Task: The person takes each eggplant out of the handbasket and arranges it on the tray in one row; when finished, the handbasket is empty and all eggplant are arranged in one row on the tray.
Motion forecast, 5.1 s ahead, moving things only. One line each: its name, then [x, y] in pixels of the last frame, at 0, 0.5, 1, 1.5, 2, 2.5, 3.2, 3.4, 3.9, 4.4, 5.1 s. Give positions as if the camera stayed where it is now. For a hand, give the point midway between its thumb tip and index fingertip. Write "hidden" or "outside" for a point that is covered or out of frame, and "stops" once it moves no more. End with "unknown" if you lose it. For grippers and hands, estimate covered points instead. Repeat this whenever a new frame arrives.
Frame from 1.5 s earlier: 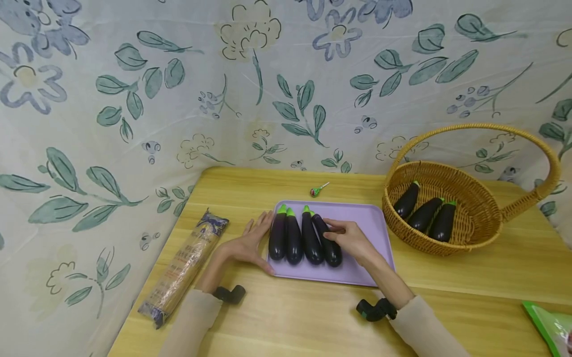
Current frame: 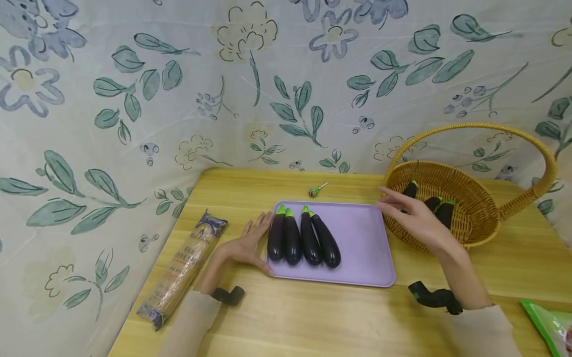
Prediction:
dark purple eggplant: [444, 215] [444, 215] [444, 215] [440, 224] [438, 224] [438, 223] [442, 211] [442, 207] [400, 223] [351, 236] [344, 238]
right hand: [384, 196] [449, 189] [454, 200] [455, 203] [451, 208] [453, 209] [457, 194] [453, 191] [406, 206] [348, 222] [340, 226]

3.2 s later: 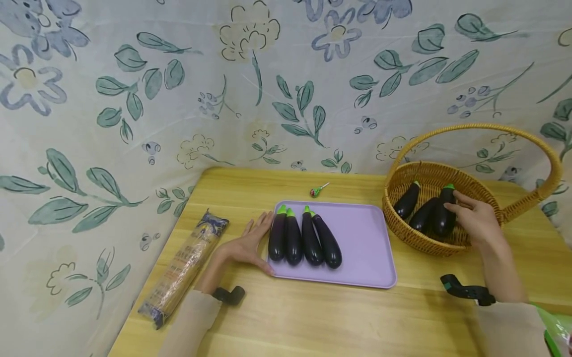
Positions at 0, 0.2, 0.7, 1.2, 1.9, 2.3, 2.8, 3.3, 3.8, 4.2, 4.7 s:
dark purple eggplant: [445, 212] [445, 209] [403, 225] [353, 237] [345, 239] stops
right hand: [459, 195] [456, 192] [408, 207] [350, 223] [341, 226] [340, 227] [343, 224] [355, 217] [416, 190] [448, 191] [444, 202]

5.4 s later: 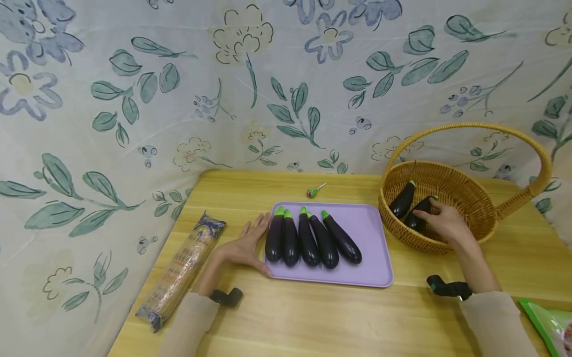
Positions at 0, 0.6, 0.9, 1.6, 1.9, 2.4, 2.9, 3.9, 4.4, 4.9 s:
dark purple eggplant: [418, 214] [421, 212] [428, 203] [378, 221] [366, 226] [358, 234] stops
right hand: [431, 202] [435, 200] [437, 191] [381, 213] [366, 219] [358, 229] [357, 232] [359, 222] [396, 193] [419, 189]

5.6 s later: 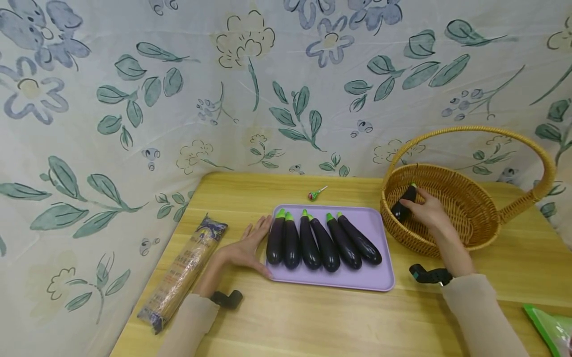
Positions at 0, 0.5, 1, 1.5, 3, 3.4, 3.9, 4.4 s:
dark purple eggplant: [404, 204] [404, 204] [404, 205] [410, 203] [384, 245] [376, 246] stops
right hand: [419, 192] [416, 195] [414, 196] [421, 194] [385, 237] [383, 238] stops

